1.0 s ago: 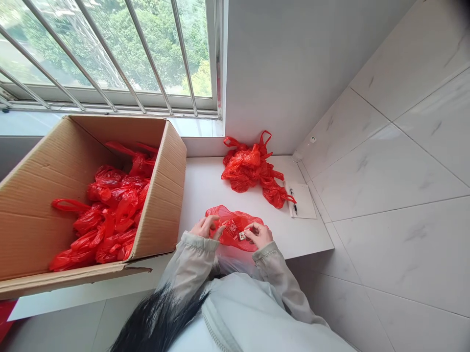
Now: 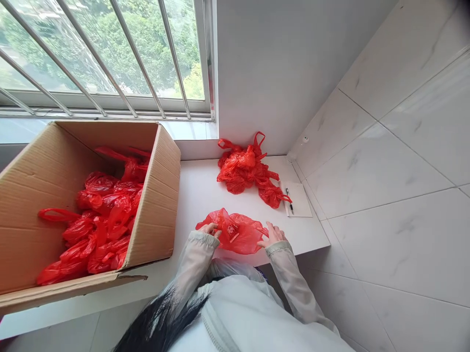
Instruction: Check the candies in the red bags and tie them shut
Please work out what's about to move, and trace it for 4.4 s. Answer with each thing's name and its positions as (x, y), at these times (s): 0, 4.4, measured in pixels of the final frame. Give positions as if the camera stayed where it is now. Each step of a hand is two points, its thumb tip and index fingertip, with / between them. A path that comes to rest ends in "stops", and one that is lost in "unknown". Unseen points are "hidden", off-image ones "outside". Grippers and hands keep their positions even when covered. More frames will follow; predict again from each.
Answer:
red plastic bag: (235, 232) (229, 247)
left hand: (219, 232)/(220, 232) (229, 239)/(229, 243)
right hand: (262, 241)/(264, 227) (244, 251)/(241, 240)

